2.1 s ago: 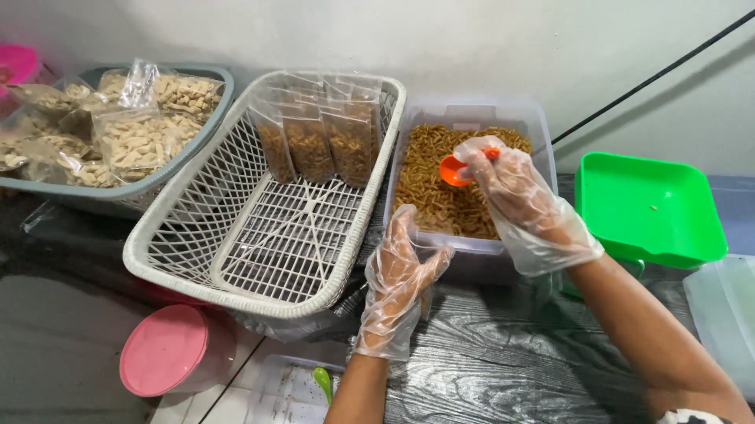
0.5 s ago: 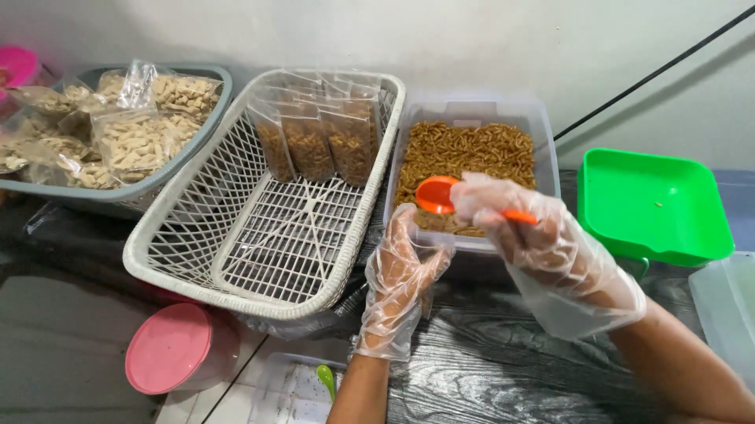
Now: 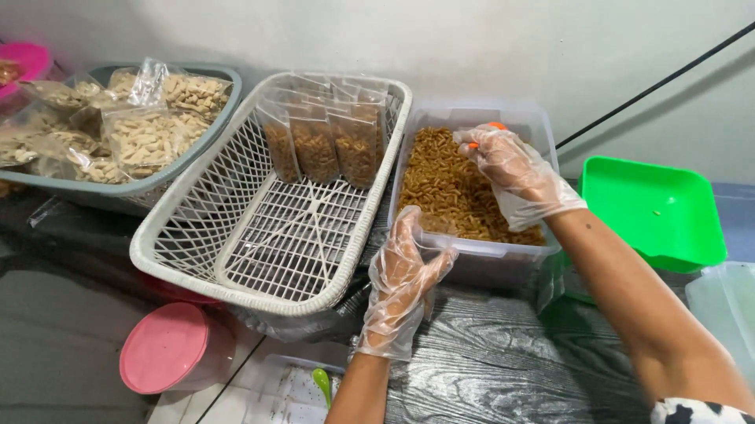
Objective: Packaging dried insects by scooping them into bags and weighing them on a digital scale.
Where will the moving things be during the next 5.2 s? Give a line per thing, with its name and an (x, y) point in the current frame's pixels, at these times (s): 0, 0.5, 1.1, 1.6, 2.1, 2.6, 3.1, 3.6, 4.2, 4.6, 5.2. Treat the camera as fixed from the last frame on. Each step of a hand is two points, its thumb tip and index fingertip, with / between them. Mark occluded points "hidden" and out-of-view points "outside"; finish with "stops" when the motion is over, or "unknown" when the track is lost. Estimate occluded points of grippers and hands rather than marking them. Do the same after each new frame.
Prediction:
orange plastic scoop: (480, 140) (458, 183) (444, 144) (447, 173) (468, 187) (499, 198) (490, 206) stops
green kitchen scale with tray: (645, 224) (645, 224) (645, 224) (645, 224) (645, 224) (645, 224) (645, 224) (645, 224) (700, 208) (685, 215) (704, 245)
right hand: (459, 147)/(460, 140) (447, 183)/(456, 192) (438, 145)/(436, 147) (443, 175)/(450, 186) (497, 159)/(504, 160) (478, 225)/(475, 214) (515, 262)/(508, 245) (603, 268)/(609, 291) (645, 267)/(638, 280) (629, 266)/(644, 252) (633, 283)/(657, 288)

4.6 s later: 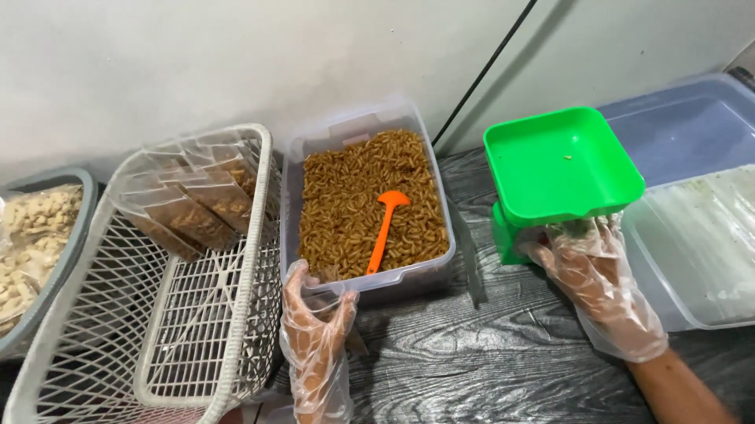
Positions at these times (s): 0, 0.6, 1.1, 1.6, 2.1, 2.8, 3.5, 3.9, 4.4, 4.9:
orange plastic scoop: (386, 224) (386, 224) (386, 224) (386, 224) (386, 224) (388, 219) (390, 210) (385, 214) (332, 287) (419, 200)
green kitchen scale with tray: (558, 183) (585, 207) (582, 200) (577, 205) stops
right hand: (532, 244)/(534, 232) (543, 256)/(561, 260) (550, 258)/(584, 266) (522, 289)/(539, 258) (473, 302)/(482, 253) (375, 227)/(382, 222) (390, 212)/(387, 209) (388, 184)/(385, 199) (351, 317)/(349, 308) (411, 204)/(413, 195)

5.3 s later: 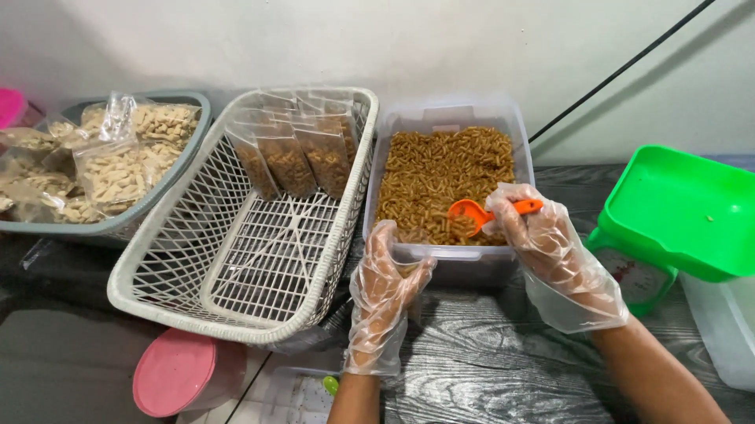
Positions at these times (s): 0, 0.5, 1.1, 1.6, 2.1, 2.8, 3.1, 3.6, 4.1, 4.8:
orange plastic scoop: (486, 214) (459, 210) (481, 184) (469, 206) (479, 192) (452, 215) (482, 211) (491, 223) stops
small clear plastic bag: (409, 263) (410, 262) (410, 263) (412, 262) (411, 261) (412, 264) (405, 271) (400, 318) (400, 336) (434, 315)
left hand: (434, 260)/(392, 222) (433, 259)/(393, 222) (433, 255)/(393, 220) (435, 256)/(393, 221) (434, 259)/(395, 224) (435, 260)/(397, 224) (430, 266)/(391, 228) (406, 302)/(374, 256) (391, 328)/(384, 266) (461, 324)/(433, 269)
right hand: (488, 204)/(487, 204) (472, 208)/(472, 206) (485, 190)/(482, 183) (478, 192)/(474, 194) (502, 168)/(491, 178) (471, 251)/(466, 245) (482, 238)/(472, 225) (455, 318)/(442, 297) (456, 387)/(429, 372) (481, 243)/(451, 238)

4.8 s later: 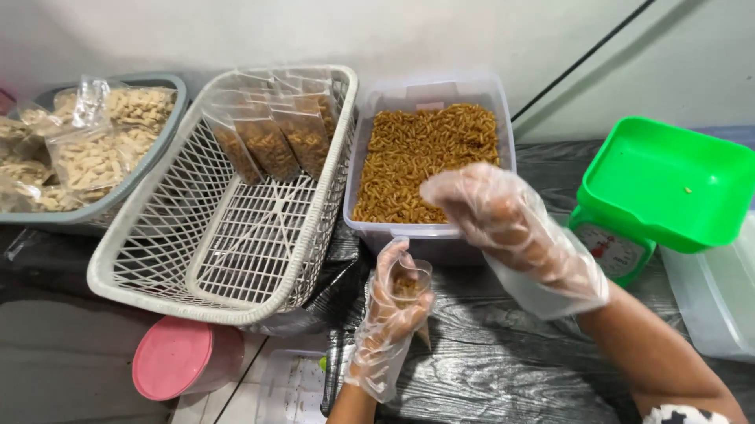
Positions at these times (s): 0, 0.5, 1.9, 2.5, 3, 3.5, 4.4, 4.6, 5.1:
orange plastic scoop: (465, 196) (465, 196) (458, 177) (404, 244) (457, 188) (465, 197) stops
small clear plastic bag: (410, 290) (397, 272) (399, 264) (393, 263) (383, 274) (428, 290) (486, 317) (503, 312) (512, 312)
left hand: (437, 298)/(410, 245) (420, 279)/(388, 230) (417, 268)/(389, 225) (415, 263)/(388, 226) (405, 278)/(382, 233) (457, 307)/(420, 250) (487, 336)/(490, 303) (468, 326)/(467, 311) (470, 327)/(460, 307)
right hand: (457, 218)/(427, 213) (495, 220)/(461, 205) (475, 139)/(460, 165) (422, 282)/(406, 261) (462, 219)/(446, 205) (442, 317)/(435, 283) (547, 330)/(509, 310) (532, 309)/(532, 302) (555, 310)/(557, 306)

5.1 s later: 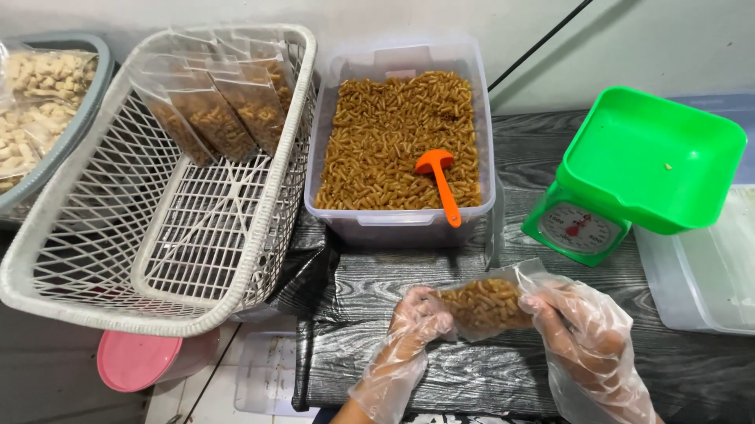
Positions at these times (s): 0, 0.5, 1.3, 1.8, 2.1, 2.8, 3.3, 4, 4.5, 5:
small clear plastic bag: (490, 303) (486, 296) (489, 289) (489, 296) (488, 304) (487, 309) (472, 306) (480, 321) (467, 301) (467, 294)
left hand: (447, 317)/(437, 293) (440, 305)/(438, 309) (429, 295)/(436, 295) (429, 297)/(438, 309) (414, 295)/(457, 293) (386, 351)/(440, 298) (434, 304)/(436, 300) (448, 320)/(448, 306) (437, 308)/(434, 287) (460, 322)/(452, 272)
right hand: (535, 302)/(538, 300) (537, 291)/(544, 283) (543, 279)/(542, 274) (556, 288)/(572, 291) (549, 296)/(553, 295) (549, 287)/(547, 292) (505, 307)/(505, 293) (537, 294)/(582, 304) (508, 283)/(490, 281) (527, 297)/(520, 273)

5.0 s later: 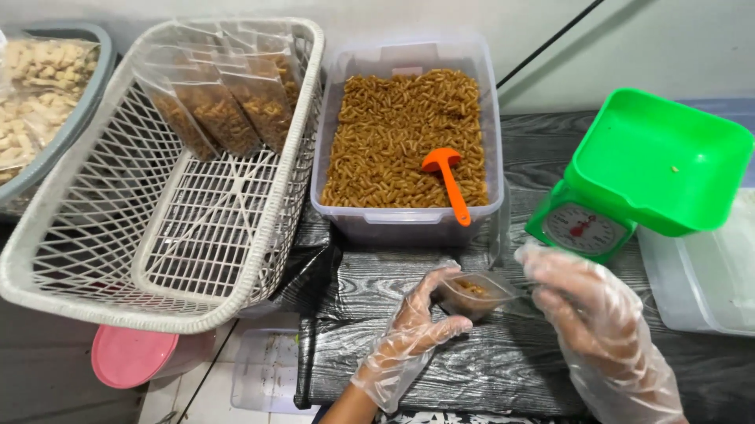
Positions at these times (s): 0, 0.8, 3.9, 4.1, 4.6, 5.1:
small clear plastic bag: (474, 294) (657, 205) (674, 133) (680, 131) stops
left hand: (468, 323)/(458, 272) (658, 233)/(656, 168) (413, 172)/(396, 148) stops
right hand: (537, 298)/(530, 274) (713, 234)/(684, 189) outside outside outside outside

